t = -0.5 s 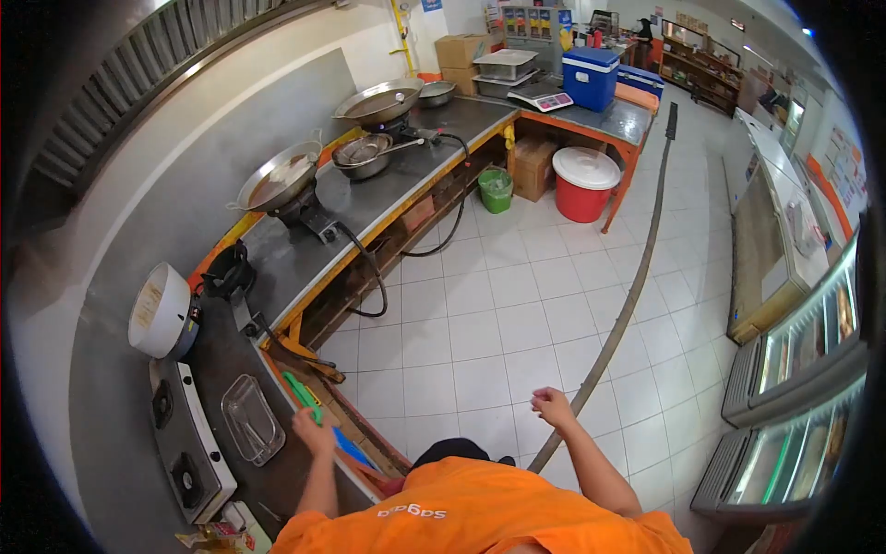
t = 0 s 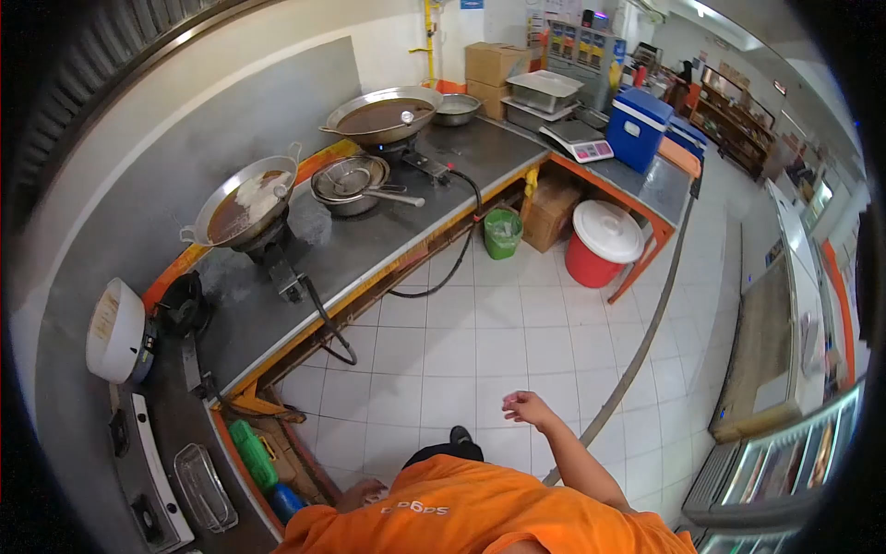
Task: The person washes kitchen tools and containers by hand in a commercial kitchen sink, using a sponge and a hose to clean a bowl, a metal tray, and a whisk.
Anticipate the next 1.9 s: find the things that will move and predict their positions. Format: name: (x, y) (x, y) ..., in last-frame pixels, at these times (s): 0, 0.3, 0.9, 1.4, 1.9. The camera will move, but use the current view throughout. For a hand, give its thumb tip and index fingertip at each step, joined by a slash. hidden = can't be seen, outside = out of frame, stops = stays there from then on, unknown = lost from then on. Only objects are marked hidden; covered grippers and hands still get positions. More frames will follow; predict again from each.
left hand: (388, 484)/(385, 481) (389, 359)/(386, 358) (415, 273)/(415, 278) (408, 333)/(405, 335) (385, 220)/(389, 226)
right hand: (508, 404)/(504, 402) (510, 310)/(509, 312) (448, 175)/(443, 183) (450, 181)/(442, 188) (375, 177)/(378, 183)

